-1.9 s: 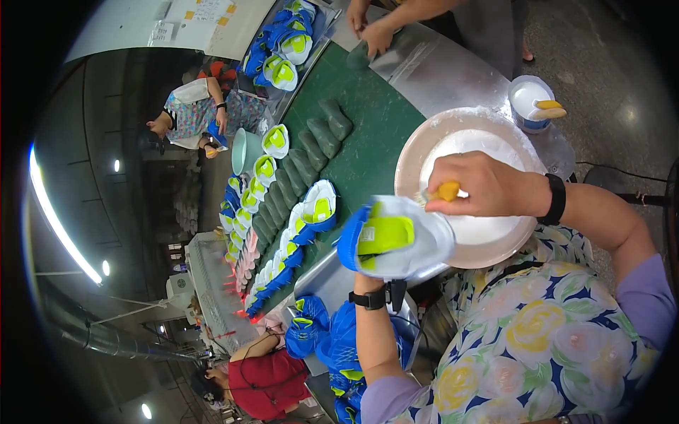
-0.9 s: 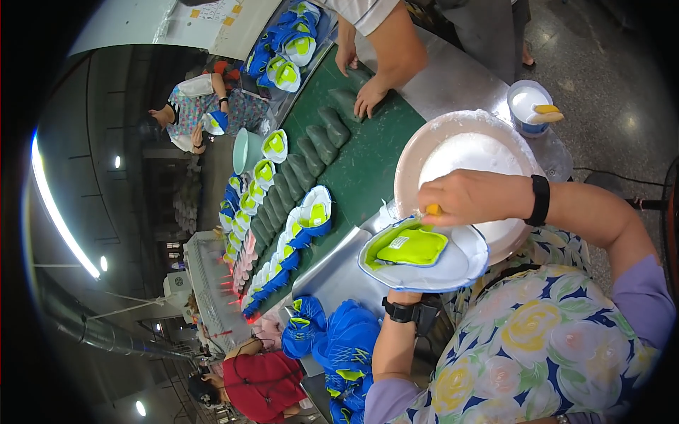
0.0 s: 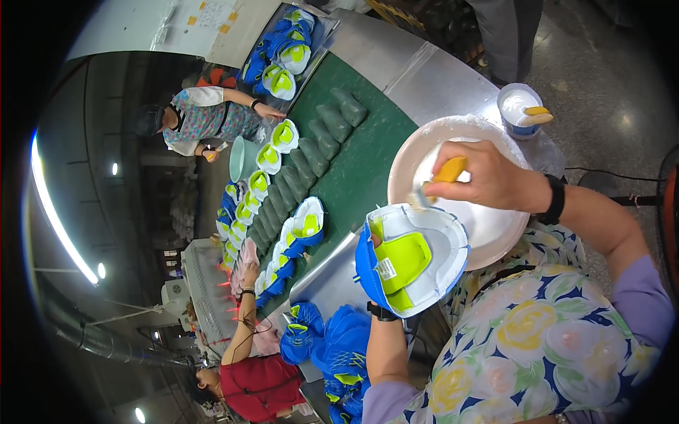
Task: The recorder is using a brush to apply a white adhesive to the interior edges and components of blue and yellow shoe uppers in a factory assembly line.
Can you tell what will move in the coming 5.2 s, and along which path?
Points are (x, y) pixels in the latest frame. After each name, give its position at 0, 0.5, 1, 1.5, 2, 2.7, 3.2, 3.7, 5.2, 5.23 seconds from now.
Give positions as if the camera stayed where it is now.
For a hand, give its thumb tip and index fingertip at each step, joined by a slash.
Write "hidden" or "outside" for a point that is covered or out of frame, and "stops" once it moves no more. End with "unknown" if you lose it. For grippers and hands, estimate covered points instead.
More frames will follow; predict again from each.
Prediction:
yellow-handled glue brush: (437, 180) (427, 195) (404, 182) (500, 160) (500, 169) (506, 186) (468, 186) (472, 192) (451, 186) (451, 186)
blue and yellow shoe upper: (412, 260) (407, 255) (397, 246) (334, 202) (310, 226) stops
blue and yellow shoe upper: hidden hidden hidden hidden (347, 348) (365, 287) (367, 276) (315, 317) (374, 212) (374, 211)
left hand: (367, 236)/(394, 218) (362, 232)/(385, 216) (368, 233)/(380, 218) (341, 209)/(329, 203) (318, 293)/(310, 282) (356, 273)/(342, 261) (390, 292)/(392, 268) (319, 329)/(305, 325) (390, 216)/(391, 194) (387, 218)/(390, 196)
right hand: (431, 200)/(440, 181) (435, 205)/(434, 189) (402, 199)/(410, 177) (499, 149)/(502, 146) (495, 152)/(500, 153) (502, 173)/(507, 171) (469, 188)/(471, 178) (474, 203)/(475, 185) (442, 182)/(455, 172) (442, 184)/(455, 173)

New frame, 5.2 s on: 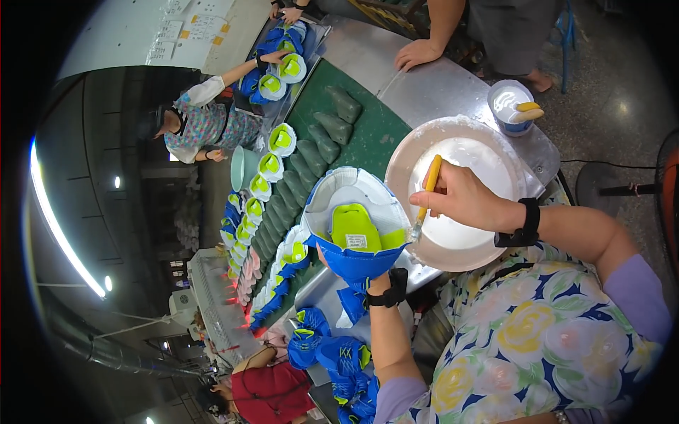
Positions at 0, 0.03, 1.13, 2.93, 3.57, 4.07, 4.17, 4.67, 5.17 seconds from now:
yellow-handled glue brush: (426, 196) (426, 197) (433, 177) (467, 152) (473, 153) (471, 152) (456, 143) (452, 112) (455, 155)
blue and yellow shoe upper: (356, 225) (356, 224) (421, 246) (327, 191) stops
left hand: (374, 226)/(375, 205) (371, 228)/(374, 208) (372, 249)/(382, 225) (348, 243)/(346, 220) (337, 286)/(324, 276) unknown
right hand: (416, 194)/(430, 183) (416, 196)/(431, 184) (430, 189)/(430, 171) (464, 159)/(469, 151) (474, 164)/(474, 150) (470, 158)/(472, 146) (456, 152)/(457, 140) (445, 121)/(456, 108) (446, 152)/(458, 153)

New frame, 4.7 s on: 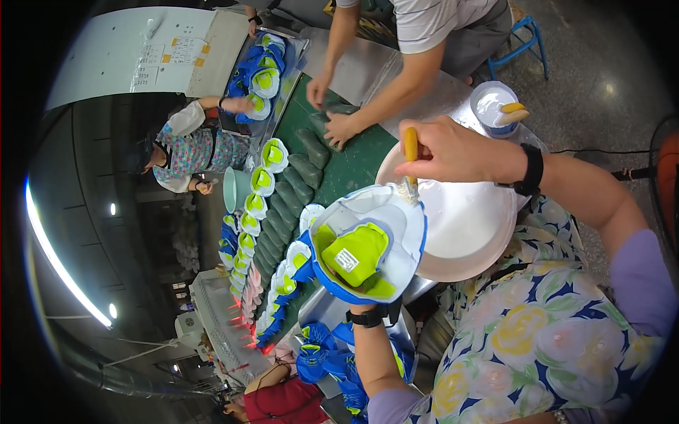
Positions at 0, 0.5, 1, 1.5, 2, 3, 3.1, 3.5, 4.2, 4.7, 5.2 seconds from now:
yellow-handled glue brush: (411, 161) (420, 202) (400, 254) (401, 188) (426, 201) (461, 166) (453, 168) (461, 195) (429, 139) (439, 181) (437, 217)
blue and yellow shoe upper: hidden hidden (417, 278) (414, 256) (403, 247) (328, 205) stops
blue and yellow shoe upper: (372, 272) (372, 272) (372, 272) (372, 272) (372, 272) (372, 272) (372, 272) (353, 277) (364, 246) (375, 218) (459, 257)
right hand: (403, 175)/(415, 155) (409, 203)/(425, 197) (401, 271)/(392, 251) (402, 203)/(399, 184) (429, 214)/(425, 203) (458, 169)/(464, 159) (450, 179)/(457, 168) (464, 206)/(459, 192) (421, 149)/(435, 133) (428, 177)/(438, 175) (440, 233)/(430, 213)

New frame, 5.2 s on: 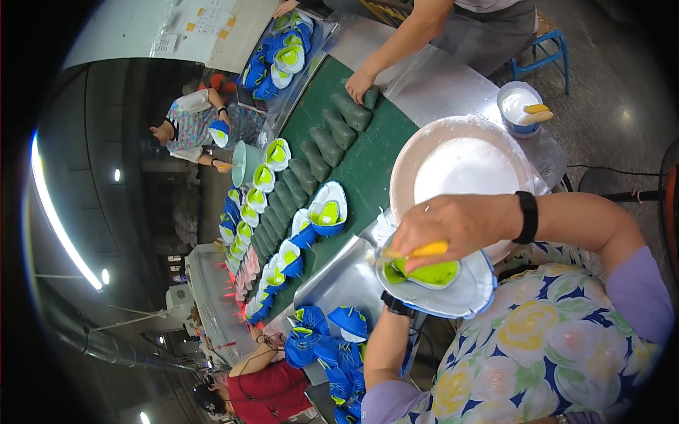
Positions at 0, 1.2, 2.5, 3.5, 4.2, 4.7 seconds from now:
yellow-handled glue brush: (414, 251) (450, 171) (494, 156) (509, 149) (496, 167) (480, 197)
blue and yellow shoe upper: (328, 209) (328, 209) (327, 210) (311, 217) stops
blue and yellow shoe upper: (437, 281) (417, 242) (334, 195) stops
blue and yellow shoe upper: hidden hidden hidden hidden (397, 261) (394, 288)
left hand: (393, 238)/(404, 221) (372, 241)/(373, 221) (333, 218)/(340, 222) (335, 249)/(315, 258) (385, 288)/(380, 282) (387, 289)/(389, 270)
right hand: (413, 266)/(407, 247) (453, 192)/(459, 179) (494, 154)/(498, 147) (509, 143)/(512, 138) (492, 168)/(497, 160) (484, 208)/(482, 194)

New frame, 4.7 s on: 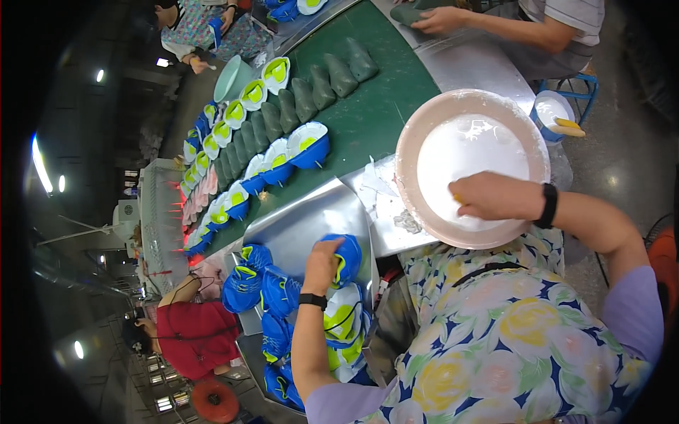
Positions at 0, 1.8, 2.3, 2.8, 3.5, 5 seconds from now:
yellow-handled glue brush: (458, 197) (474, 154) (438, 159) (480, 135) (476, 121) (476, 184)
blue and yellow shoe upper: (339, 260) hidden hidden (432, 210) (389, 180) (336, 128)
right hand: (459, 209)/(462, 194) (467, 159)/(476, 145) (431, 178)/(443, 155) (476, 151)/(482, 138) (470, 122)/(481, 112) (478, 200)/(484, 187)

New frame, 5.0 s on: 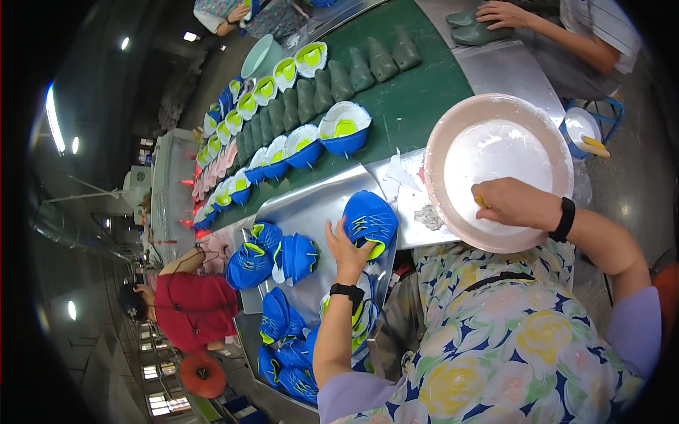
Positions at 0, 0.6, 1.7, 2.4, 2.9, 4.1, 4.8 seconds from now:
yellow-handled glue brush: (480, 200) (486, 127) (514, 150) (490, 143) (505, 162) (553, 149) (563, 164)
blue and yellow shoe upper: (370, 223) (392, 195) (411, 179) (457, 218) (465, 206) (390, 129) (359, 116)
left hand: (368, 240)/(347, 221) (357, 191)/(349, 168) (360, 173)/(368, 159) (418, 190)/(440, 181) (411, 177)/(439, 167) (381, 155)/(376, 145) (326, 173)/(323, 163)
right hand: (480, 216)/(487, 204) (480, 136)/(495, 121) (509, 158)/(516, 149) (483, 153)/(496, 140) (510, 178)/(512, 170) (553, 137)/(562, 144) (563, 148)/(568, 154)

